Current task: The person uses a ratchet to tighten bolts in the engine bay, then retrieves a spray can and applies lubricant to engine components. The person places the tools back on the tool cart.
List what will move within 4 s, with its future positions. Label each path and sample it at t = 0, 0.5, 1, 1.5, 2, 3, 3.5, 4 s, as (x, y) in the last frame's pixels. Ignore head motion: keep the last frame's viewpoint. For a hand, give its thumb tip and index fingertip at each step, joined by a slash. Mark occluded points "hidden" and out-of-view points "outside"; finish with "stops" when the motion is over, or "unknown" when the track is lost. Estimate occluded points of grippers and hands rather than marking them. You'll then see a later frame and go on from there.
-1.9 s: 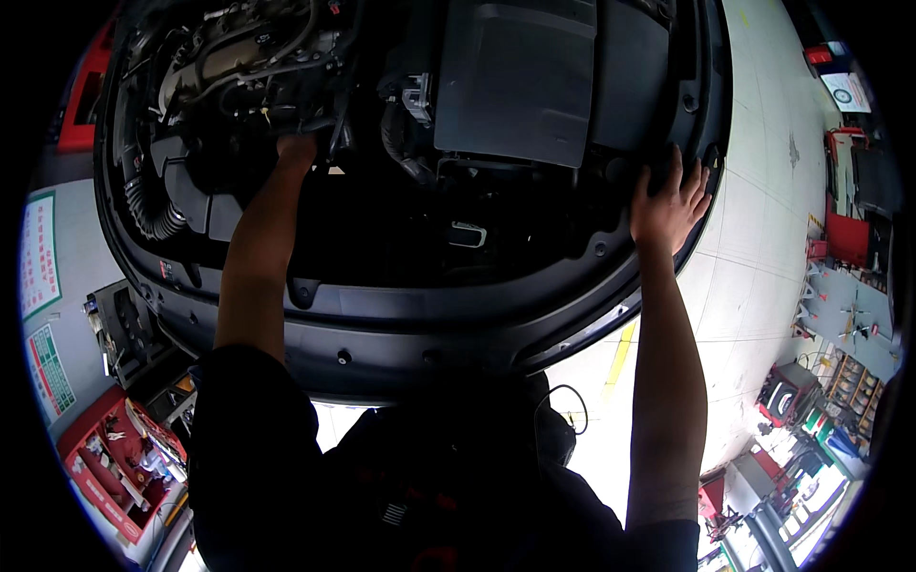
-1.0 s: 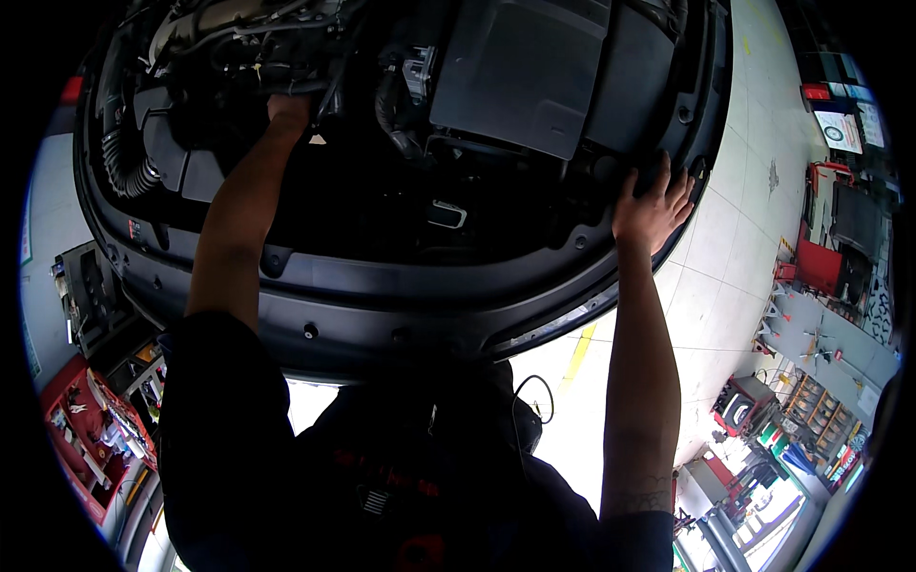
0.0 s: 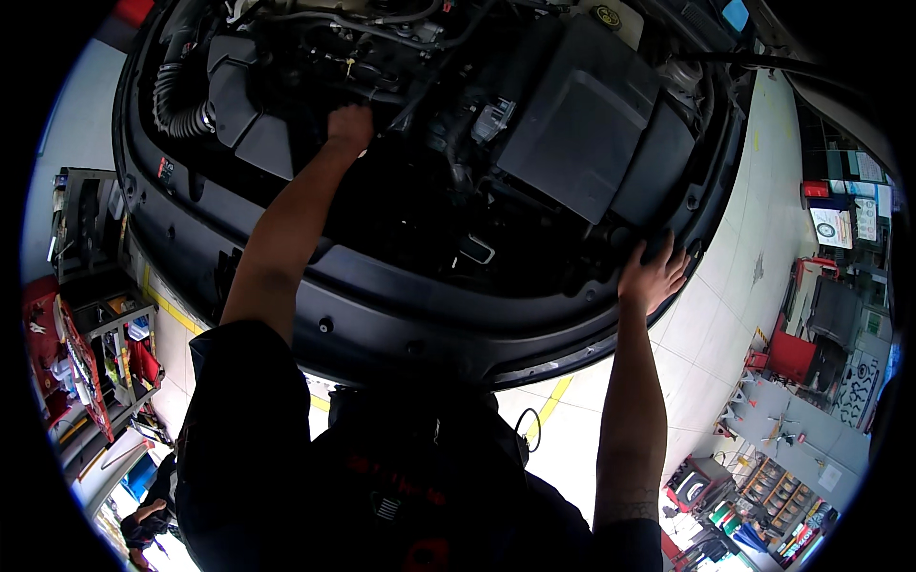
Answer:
left hand: (362, 123)/(358, 120) (203, 184)/(185, 172) (191, 188)/(167, 189) (191, 198)/(167, 196) (187, 200)/(165, 198) unknown

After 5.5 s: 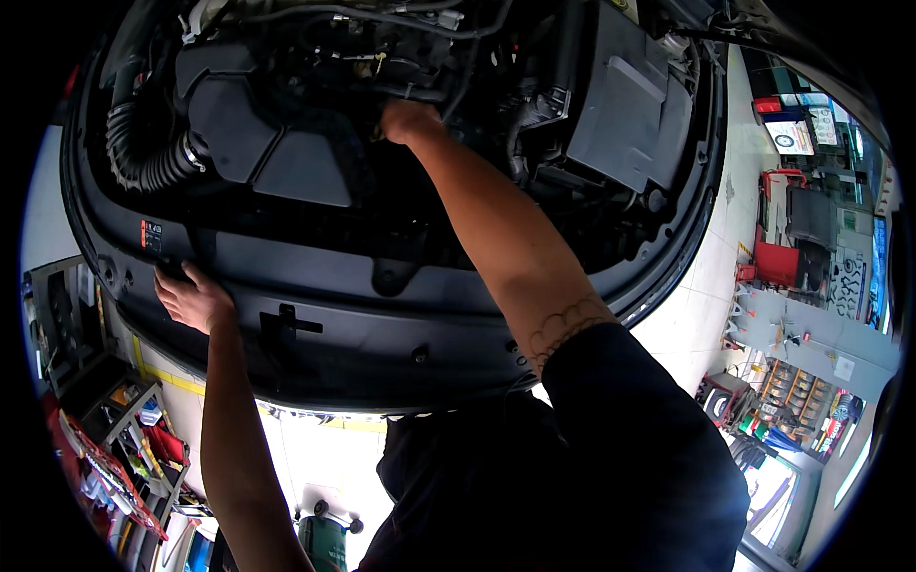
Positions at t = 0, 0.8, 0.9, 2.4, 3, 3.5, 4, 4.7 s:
right hand: (388, 126)/(388, 124) (374, 110)/(395, 105) (369, 113)/(392, 106) (363, 134)/(377, 133) (360, 129)/(373, 124) (356, 122)/(370, 117) (345, 131)/(357, 128) (358, 140)/(363, 134)

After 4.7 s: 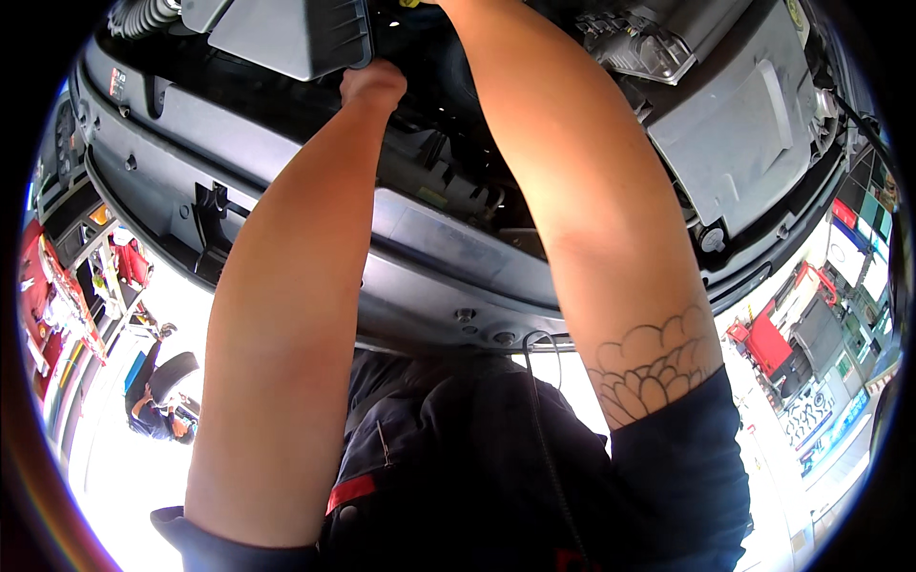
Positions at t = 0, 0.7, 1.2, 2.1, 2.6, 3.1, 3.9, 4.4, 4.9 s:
black cylindrical oil filter with cap: hidden (458, 109) (256, 563) (321, 560) (279, 522) (257, 487) (257, 436) (234, 462) hidden
left hand: (390, 78)/(380, 79) (384, 126)/(399, 102) (228, 571)/outside (317, 570)/(316, 571) (282, 536)/(280, 533) (257, 498)/(256, 495) (259, 445)/(259, 444) (238, 467)/(230, 455) (216, 412)/(225, 403)
right hand: outside (638, 238)/(655, 212) (603, 236)/(608, 217) (613, 164)/(624, 139) (333, 244)/(309, 236) (256, 262)/(249, 244) (236, 356)/(237, 343) (218, 345)/(220, 333) (254, 310)/(262, 307)

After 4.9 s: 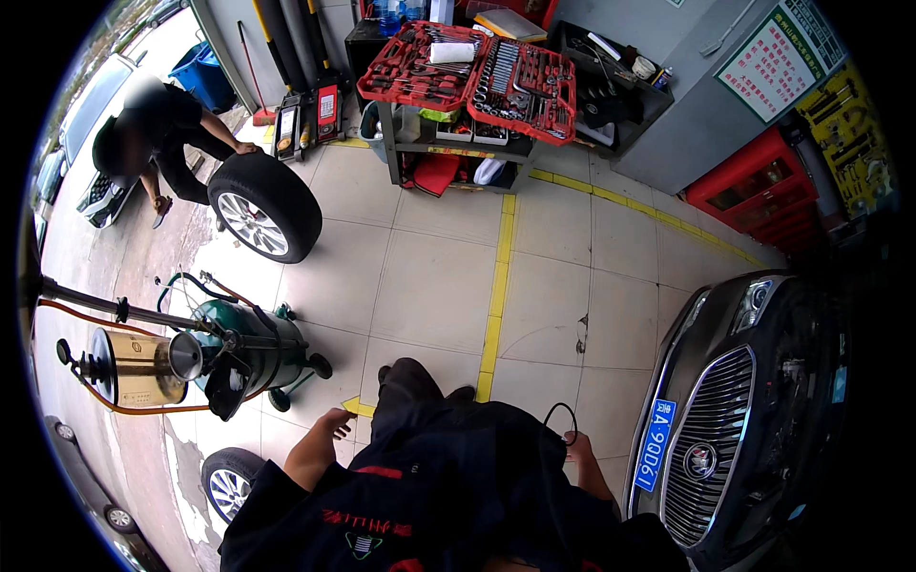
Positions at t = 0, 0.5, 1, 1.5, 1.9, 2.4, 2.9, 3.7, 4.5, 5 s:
left hand: (323, 362)/(326, 368) (395, 205)/(380, 195) (441, 79)/(436, 58) (438, 76)/(430, 62) (441, 66)/(431, 44) (410, 191)/(417, 157) (546, 418)/(546, 417) (563, 440)/(563, 432) (586, 557)/(583, 552) (633, 506)/(632, 498)
right hand: (563, 433)/(559, 436) (559, 412)/(554, 417) (592, 335)/(589, 341) (584, 309)/(583, 320) (606, 280)/(606, 287) (619, 223)/(620, 229) (513, 218)/(513, 220) (432, 538)/(424, 539) outside outside

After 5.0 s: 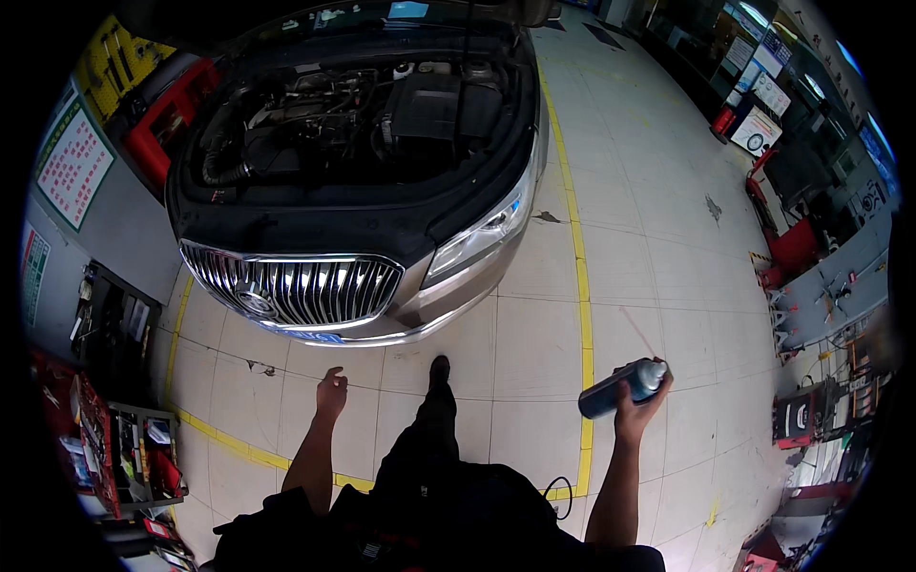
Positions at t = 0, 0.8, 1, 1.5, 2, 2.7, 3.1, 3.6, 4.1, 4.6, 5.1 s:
blue spray can with red straw: (621, 389) (388, 151) (358, 169) (350, 188) stops
left hand: (341, 375)/(338, 372) (263, 225)/(244, 232) stops
right hand: (627, 379)/(660, 361) (391, 167)/(380, 137) (367, 180)/(349, 159) (357, 195)/(341, 182) (349, 187)/(357, 166) (348, 184)/(359, 168) (348, 186)/(359, 170) (348, 187)/(359, 171) (348, 189)/(357, 170) stops

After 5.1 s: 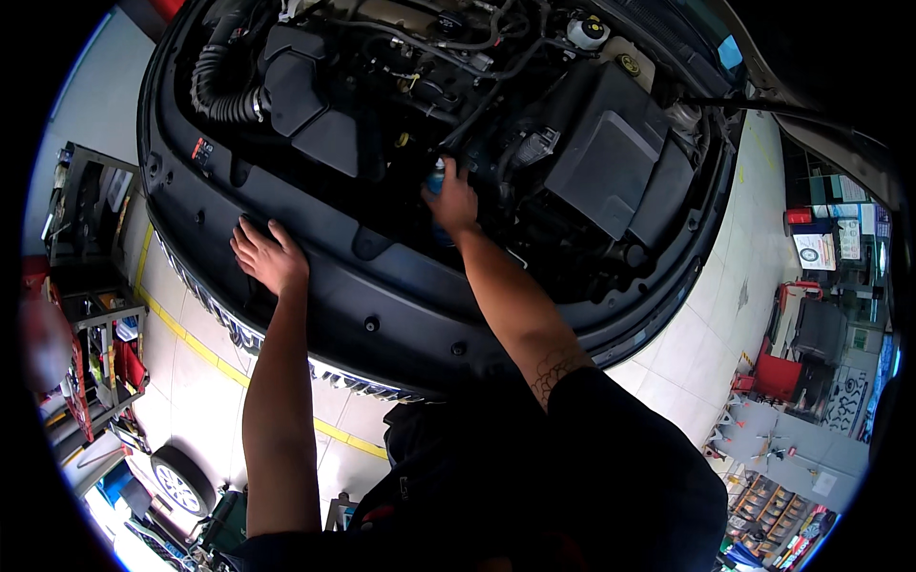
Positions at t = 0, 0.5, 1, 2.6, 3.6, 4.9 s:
blue spray can with red straw: (437, 194) (436, 201) (437, 196) (436, 191) (427, 204) (420, 216)
right hand: (424, 191)/(441, 158) (433, 208)/(429, 174) (432, 207)/(433, 172) (425, 198)/(434, 166) (423, 216)/(424, 181) (418, 228)/(414, 194)

